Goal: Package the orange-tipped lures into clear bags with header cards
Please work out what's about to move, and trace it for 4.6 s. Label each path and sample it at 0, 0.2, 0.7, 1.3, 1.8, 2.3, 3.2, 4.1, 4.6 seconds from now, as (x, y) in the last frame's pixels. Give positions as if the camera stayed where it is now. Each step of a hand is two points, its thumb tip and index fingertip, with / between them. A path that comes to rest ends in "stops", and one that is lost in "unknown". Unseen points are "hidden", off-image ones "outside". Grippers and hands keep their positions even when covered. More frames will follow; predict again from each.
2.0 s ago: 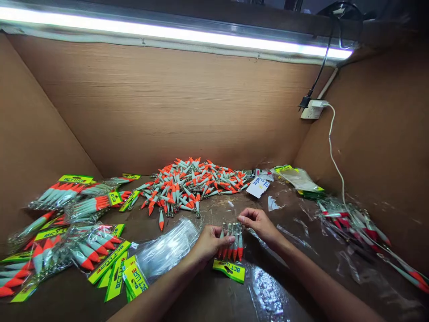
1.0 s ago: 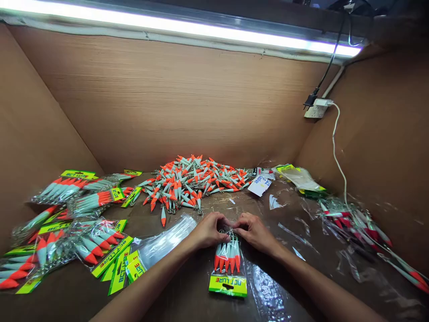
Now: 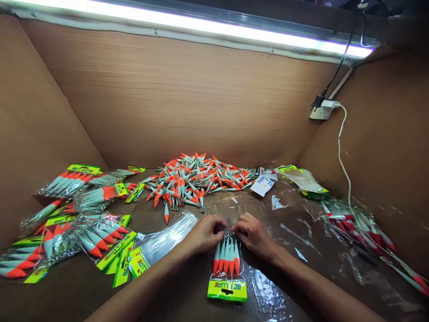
clear bag of lures with header card: (227, 264) (229, 264) (229, 267) (227, 268) (231, 262) (230, 264) (171, 225) (127, 170) (127, 170)
folded white card with blue lettering: (263, 184) (263, 184) (263, 184) (263, 184) (263, 184) (263, 184) (263, 184) (232, 201) (205, 255)
left hand: (226, 237)/(229, 228) (229, 261)/(233, 224) (229, 263)/(231, 236) (227, 249)/(224, 236) (223, 236)/(216, 223) (222, 228)/(220, 239) (157, 206)/(165, 210) (198, 243)/(190, 212) (206, 281)/(209, 235)
right hand: (237, 230)/(234, 233) (237, 231)/(234, 234) (239, 248)/(228, 239) (242, 239)/(237, 230) (245, 247)/(248, 257) (245, 251)/(246, 260) unknown

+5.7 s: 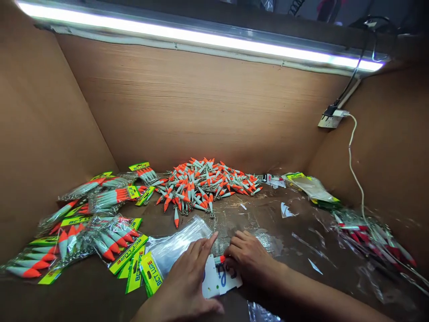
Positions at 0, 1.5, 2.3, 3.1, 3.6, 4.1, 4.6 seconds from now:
folded white card with blue lettering: (220, 276) (225, 254) (222, 253) (213, 252) (219, 249) (217, 248) (211, 253)
orange-tipped lure: hidden hidden hidden hidden (243, 197) (240, 222) hidden
left hand: (213, 302)/(218, 238) (206, 274)/(218, 232) (204, 273)/(216, 231) (206, 269)/(214, 229) (204, 268)/(211, 228) (206, 269)/(210, 228) (206, 273)/(213, 230)
right hand: (225, 260)/(231, 257) (260, 205)/(260, 209) (229, 200)/(226, 195) (220, 257)/(221, 257) (243, 195)/(248, 199) (245, 223)/(242, 222) (221, 246)/(220, 248)

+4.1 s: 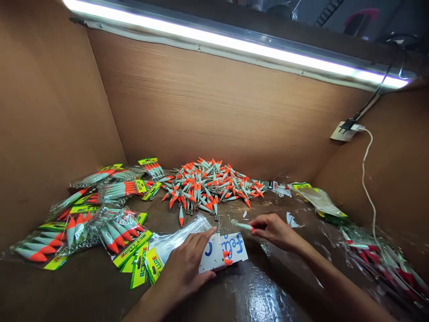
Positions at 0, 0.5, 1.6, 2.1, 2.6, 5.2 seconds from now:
orange-tipped lure: (247, 227) hidden (226, 255) stops
left hand: (209, 272)/(216, 231) (209, 276)/(219, 232) (212, 268)/(217, 233) (210, 262)/(216, 229) (211, 261)/(217, 230) unknown
right hand: (251, 228)/(248, 228) (225, 250)/(224, 252) (260, 191)/(264, 195) (239, 176)/(241, 173) (247, 174)/(247, 178) outside

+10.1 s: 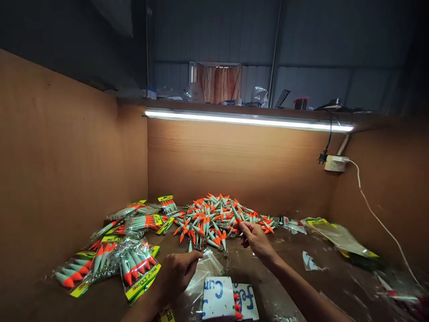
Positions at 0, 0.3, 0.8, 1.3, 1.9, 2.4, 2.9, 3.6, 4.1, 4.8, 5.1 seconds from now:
folded white card with blue lettering: (228, 300) (228, 300) (227, 278) (230, 285) (232, 304) (230, 302) (256, 297) (256, 297) (256, 297) (256, 297) (242, 276)
orange-tipped lure: (238, 217) (239, 215) (249, 259) (243, 283) stops
orange-tipped lure: hidden hidden hidden hidden hidden (246, 214) (271, 248) (263, 260) (263, 264) (269, 256) (266, 267)
left hand: (195, 262)/(203, 260) (210, 284)/(214, 265) (215, 303)/(221, 256) (219, 315)/(225, 262) (219, 318)/(230, 284) outside/(229, 282) unknown
right hand: (240, 222)/(233, 230) (241, 222)/(241, 232) (261, 259)/(272, 264) (244, 247)/(240, 248) (236, 208)/(231, 209) (244, 220)/(238, 219) (274, 260)/(264, 259) (269, 274)/(261, 290) (266, 276)/(258, 288) (271, 266)/(266, 265) (273, 273)/(266, 270)

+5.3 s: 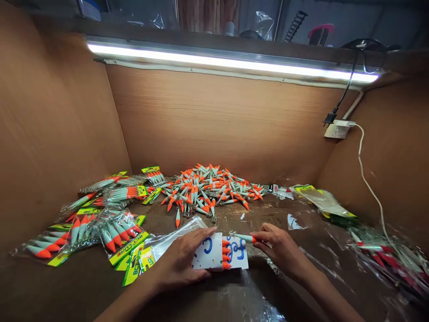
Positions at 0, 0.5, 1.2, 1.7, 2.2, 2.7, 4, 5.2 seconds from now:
folded white card with blue lettering: (219, 252) (227, 262) (224, 267) (242, 262) (244, 243) (251, 245) (274, 247) (263, 258)
orange-tipped lure: (247, 238) (239, 244) hidden hidden hidden hidden hidden hidden
empty clear bag with header card: hidden hidden hidden (175, 249) (175, 249) (172, 257) (192, 267) (180, 263)
left hand: (205, 275)/(216, 230) (212, 286)/(224, 237) (214, 273)/(216, 235) (172, 244)/(169, 241) (175, 243)/(174, 231) (179, 227)/(180, 233) (226, 242)/(221, 248) (238, 263)/(244, 247)
right hand: (255, 243)/(250, 243) (244, 247)/(243, 246) (236, 272)/(229, 232) (257, 259)/(237, 247) (250, 265)/(242, 259) (254, 253)/(255, 224) (280, 259)/(261, 221) (258, 281)/(253, 230)

